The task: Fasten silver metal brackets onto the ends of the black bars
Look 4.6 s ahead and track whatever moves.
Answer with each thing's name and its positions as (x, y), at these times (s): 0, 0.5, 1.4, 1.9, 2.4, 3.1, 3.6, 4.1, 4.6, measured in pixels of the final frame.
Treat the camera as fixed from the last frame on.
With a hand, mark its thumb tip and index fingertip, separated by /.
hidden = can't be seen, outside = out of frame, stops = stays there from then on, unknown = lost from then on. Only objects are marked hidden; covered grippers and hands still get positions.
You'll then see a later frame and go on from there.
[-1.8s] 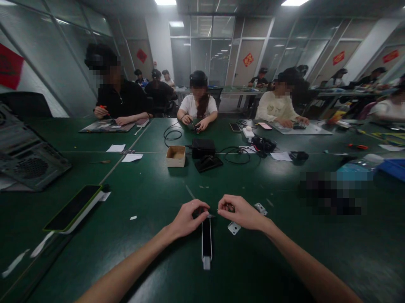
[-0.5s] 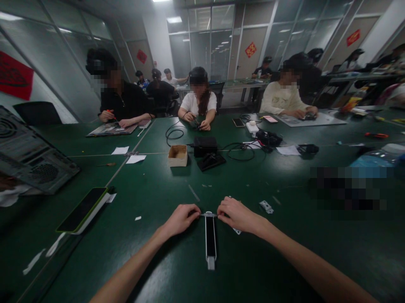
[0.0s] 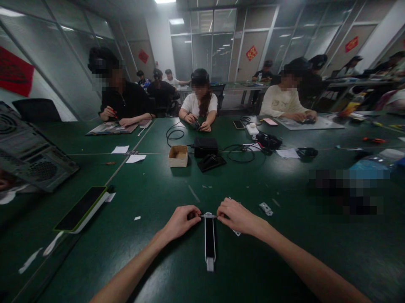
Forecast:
left hand: (200, 218)/(202, 217) (200, 218)/(205, 215) (203, 219)/(203, 215) (202, 218)/(202, 217) (201, 218)/(203, 214) (202, 217)/(203, 213) (203, 216)/(202, 210) (209, 226)/(210, 223) (203, 221)/(207, 219)
right hand: (219, 218)/(218, 219) (219, 217)/(219, 219) (240, 205)/(237, 206) (239, 206)/(239, 207) (239, 202)/(238, 203) (238, 203)/(235, 197) (236, 202)/(233, 197) (211, 224)/(210, 225) (210, 220)/(208, 217)

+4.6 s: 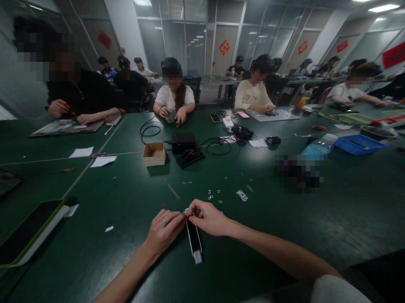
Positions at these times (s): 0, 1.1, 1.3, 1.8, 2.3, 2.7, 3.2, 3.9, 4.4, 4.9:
left hand: (183, 220)/(186, 217) (179, 216)/(182, 214) (181, 216)/(184, 215) (182, 217)/(183, 213) (183, 217)/(183, 215) (181, 218)/(182, 213) (184, 221)/(184, 215) (175, 216)/(175, 219) (179, 216)/(180, 216) (183, 215)/(185, 214)
right hand: (190, 218)/(188, 215) (200, 211)/(200, 212) (198, 211)/(198, 212) (204, 202)/(205, 204) (214, 196)/(212, 197) (214, 199)/(215, 201) (191, 213)/(191, 214) (194, 212)/(195, 211) (197, 212)/(197, 212) (197, 213)/(198, 212)

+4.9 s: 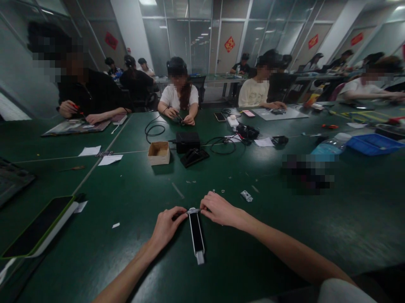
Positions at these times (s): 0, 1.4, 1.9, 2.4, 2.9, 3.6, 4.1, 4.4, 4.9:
left hand: (187, 214)/(189, 213) (181, 211)/(183, 209) (187, 225)/(188, 222) (186, 226)/(190, 220) (180, 217)/(181, 215) (183, 216)/(185, 213) stops
right hand: (201, 212)/(202, 212) (208, 200)/(208, 202) (187, 223)/(189, 225) (186, 224)/(189, 226) (221, 204)/(218, 200) (227, 198)/(223, 199) (219, 197)/(216, 196) (224, 192)/(221, 192) (228, 204)/(227, 205)

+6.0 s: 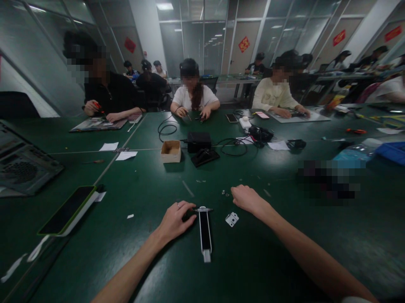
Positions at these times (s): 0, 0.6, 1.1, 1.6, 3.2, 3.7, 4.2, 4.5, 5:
silver metal bracket: (232, 219) (232, 219) (232, 219) (232, 219) (232, 219) (232, 219) (232, 219) (231, 221) (195, 210)
left hand: (194, 216)/(196, 207) (201, 223)/(202, 216) (192, 212)/(195, 209) (194, 212)/(197, 210) (195, 214)/(198, 209) (194, 215)/(198, 208) (194, 214)/(197, 207) (193, 214)/(196, 205) (192, 210)/(190, 207)
right hand: (238, 197)/(235, 198) (204, 216)/(205, 216) (212, 208)/(213, 208) (213, 210)/(214, 212) unknown

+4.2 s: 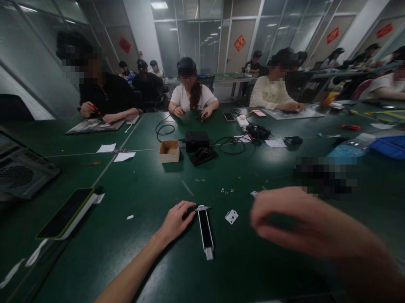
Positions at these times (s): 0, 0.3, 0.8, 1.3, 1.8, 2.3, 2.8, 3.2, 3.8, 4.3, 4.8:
silver metal bracket: (232, 216) (230, 218) (195, 208) (187, 214) (189, 215) (192, 215) (189, 214) (188, 213) (188, 214) (190, 213) (192, 214)
silver metal bracket: (254, 194) (254, 194) (254, 194) (254, 194) (254, 194) (254, 194) (255, 195) (234, 207) (214, 207) stops
right hand: (245, 216)/(240, 214) (230, 214)/(227, 215) (195, 205)/(196, 204) (210, 203)/(209, 204) (211, 209)/(209, 209) (210, 209)/(209, 209) (255, 198)/(252, 189) (233, 212)/(229, 205) (211, 212)/(211, 207) stops

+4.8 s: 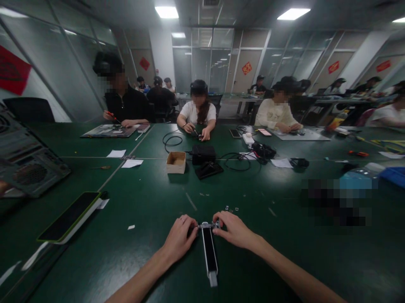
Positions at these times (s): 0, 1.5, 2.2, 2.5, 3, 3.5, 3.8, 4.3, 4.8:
right hand: (214, 230)/(213, 224) (238, 204)/(235, 204) (248, 199)/(243, 198) (240, 209)/(236, 206) (238, 213)/(233, 213) (220, 224)/(215, 227) (219, 222)/(214, 224) (218, 221)/(214, 223) (217, 228)/(211, 227)

